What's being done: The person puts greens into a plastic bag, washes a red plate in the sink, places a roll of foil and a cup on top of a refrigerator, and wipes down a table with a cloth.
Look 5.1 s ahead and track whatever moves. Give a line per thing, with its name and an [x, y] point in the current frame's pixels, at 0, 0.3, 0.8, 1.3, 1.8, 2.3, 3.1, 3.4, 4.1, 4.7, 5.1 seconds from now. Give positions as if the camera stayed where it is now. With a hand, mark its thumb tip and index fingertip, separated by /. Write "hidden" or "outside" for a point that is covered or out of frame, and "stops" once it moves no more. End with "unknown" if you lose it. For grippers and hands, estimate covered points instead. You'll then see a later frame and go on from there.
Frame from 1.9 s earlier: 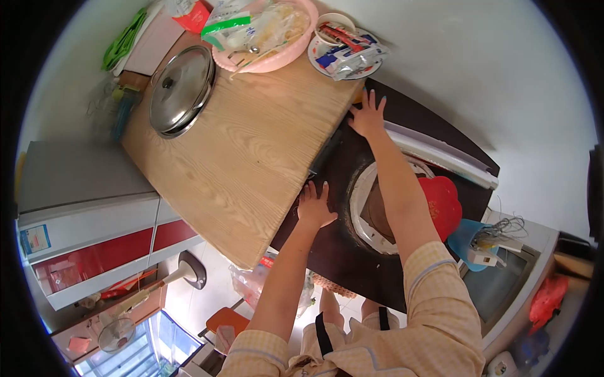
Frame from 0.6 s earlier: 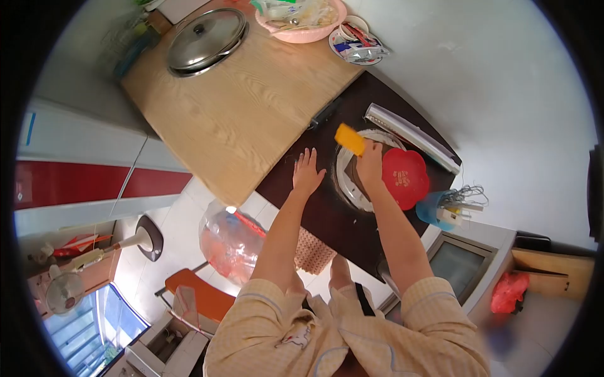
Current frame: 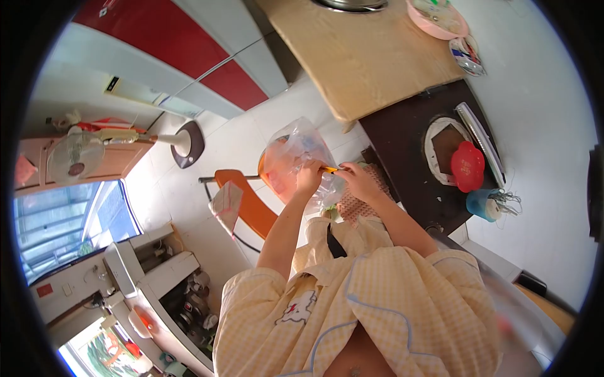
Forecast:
small yellow packet: [329, 170] [304, 178] [284, 150] hidden hidden hidden hidden hidden hidden hidden hidden
clear plastic bag: [298, 160] [298, 160] [299, 164] [300, 166] [308, 170] [303, 163] stops
red flower-shaped plate: [467, 167] [467, 167] [467, 167] [467, 167] [467, 167] [466, 168] [437, 153] [445, 165] [422, 167] [280, 262] [184, 311]
left hand: [322, 171]/[324, 167] [301, 179]/[302, 177] [296, 173]/[289, 162] [293, 176]/[292, 170] [316, 158]/[321, 153] [385, 186]/[384, 183] [422, 182]/[431, 175] [434, 168]/[436, 170] [401, 200]/[404, 195] [254, 274]/[248, 275] [199, 321]/[202, 320]
right hand: [346, 181]/[336, 175] [328, 182]/[319, 173] [305, 152]/[299, 146] [300, 160]/[295, 155] [390, 192]/[389, 189] [455, 181]/[448, 179] [440, 181]/[434, 184] [454, 189]/[443, 187] [445, 203]/[443, 189] [317, 268]/[306, 249] [234, 291]/[225, 280]

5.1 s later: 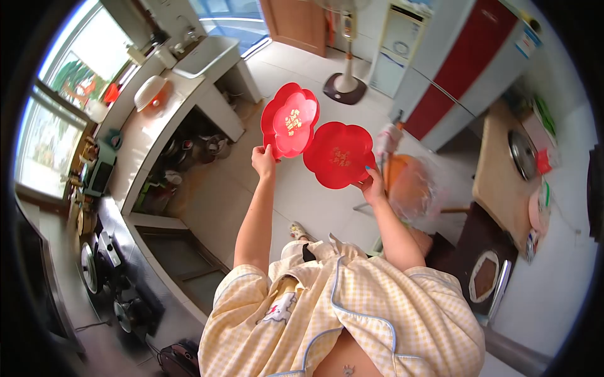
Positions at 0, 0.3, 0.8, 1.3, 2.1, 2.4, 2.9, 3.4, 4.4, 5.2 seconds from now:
red flower-shaped plate: [291, 120] [248, 114] [239, 85] [221, 49] [201, 48] [200, 46] [200, 45] [203, 47] [201, 52] [201, 54]
red flower-shaped plate: [339, 156] [279, 129] [245, 97] hidden hidden hidden hidden hidden hidden hidden
left hand: [269, 143]/[268, 148] [227, 132]/[226, 137] [223, 101]/[220, 103] [213, 62]/[214, 58] [197, 58]/[197, 60] [198, 54]/[200, 57] [196, 55]/[199, 57] [198, 58]/[201, 59] [195, 61]/[200, 62] [195, 64]/[200, 65]
right hand: [369, 168]/[365, 157] [296, 126]/[295, 120] [261, 77]/[260, 78] [239, 41]/[238, 46] [194, 34]/[192, 30] [198, 37]/[194, 33] [196, 34]/[190, 33] [205, 48]/[202, 47] [206, 53]/[201, 54] [199, 35]/[197, 37]

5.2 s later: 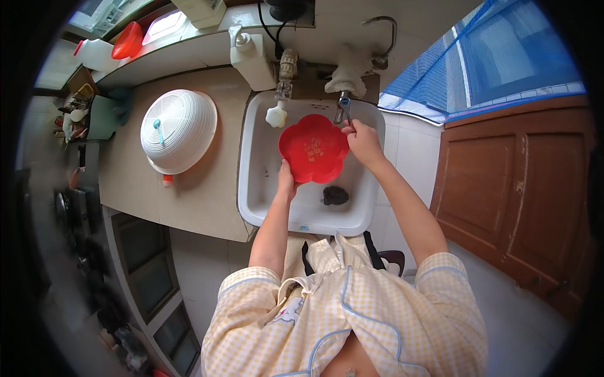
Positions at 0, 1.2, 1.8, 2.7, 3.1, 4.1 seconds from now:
red flower-shaped plate: [313, 149] [303, 172] [302, 168] [319, 166] [301, 179] [199, 298]
left hand: [283, 159]/[295, 156] [275, 183]/[281, 179] [278, 179]/[282, 170] [267, 204]/[268, 198] [273, 237]/[271, 232] [212, 313]/[209, 310]
right hand: [351, 133]/[346, 126] [312, 187]/[306, 164] [340, 166]/[342, 146] [353, 173]/[347, 160] [328, 190]/[324, 188] [209, 288]/[210, 287]

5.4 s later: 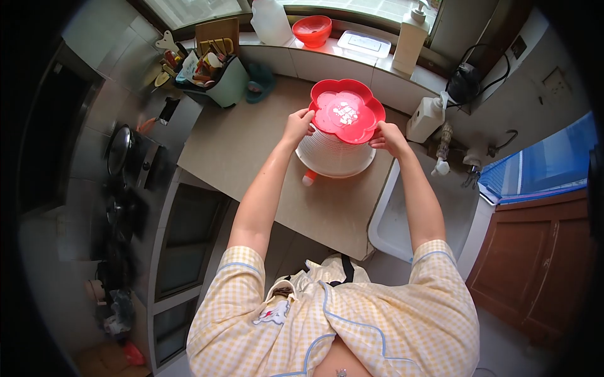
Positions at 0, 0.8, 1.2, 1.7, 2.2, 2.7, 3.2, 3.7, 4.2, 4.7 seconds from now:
red flower-shaped plate: [346, 111] [394, 194] [381, 208] [378, 204] [407, 193] [379, 200] [380, 199] [405, 214] [312, 230] [242, 368]
left hand: [312, 111]/[316, 111] [365, 191]/[364, 191] [352, 209]/[349, 208] [348, 207]/[347, 207] [351, 197]/[346, 204] [349, 192]/[348, 201] [351, 202]/[352, 196] [387, 195]/[392, 189] [295, 235]/[290, 223] outside/[252, 376]
right hand: [377, 124]/[370, 131] [415, 212]/[407, 213] [401, 222]/[394, 225] [402, 215]/[407, 202] [423, 216]/[424, 205] [402, 214]/[408, 200] [397, 214]/[398, 208] [432, 216]/[435, 210] [352, 218]/[347, 210] [228, 353]/[234, 348]

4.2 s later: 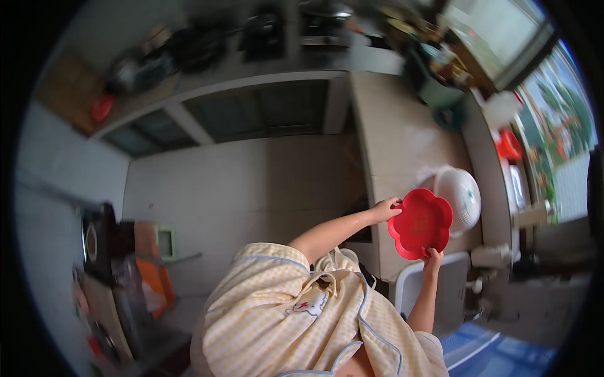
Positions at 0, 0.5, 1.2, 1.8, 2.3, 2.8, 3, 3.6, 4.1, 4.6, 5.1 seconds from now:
red flower-shaped plate: [420, 223] [189, 232] [132, 283] [136, 348] [119, 329] [97, 310] [91, 302] [85, 287] stops
left hand: [402, 212]/[403, 203] [178, 254]/[180, 250] [138, 305]/[139, 303] [144, 364]/[146, 362] [125, 345]/[128, 343] [102, 324]/[103, 323] [95, 315]/[97, 315] [89, 299]/[89, 298] [87, 296]/[88, 298] [87, 281]/[86, 282] [84, 254]/[78, 255]
right hand: [430, 248]/[431, 240] [199, 209]/[207, 212] [129, 259]/[132, 261] [131, 329]/[131, 327] [118, 317]/[119, 313] [100, 306]/[103, 302] [95, 300]/[97, 297] [88, 286]/[89, 282] [90, 286]/[91, 284] [96, 274]/[98, 276] [102, 267]/[103, 267]

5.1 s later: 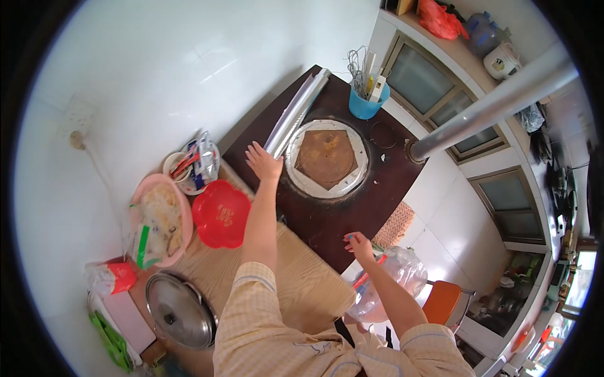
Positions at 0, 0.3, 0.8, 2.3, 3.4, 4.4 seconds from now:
roll of foil: [296, 112] [301, 108] [314, 180] [359, 247] [369, 261] [373, 284]
left hand: [280, 156]/[254, 142] [286, 149]/[269, 138] [315, 209]/[316, 214] [352, 268]/[347, 259] [375, 281]/[354, 267] [337, 265]/[331, 262]
right hand: [351, 237]/[346, 236] [347, 240]/[343, 239] [363, 218]/[356, 215] [355, 275]/[366, 252] [367, 283]/[383, 254] [401, 311]/[409, 304]

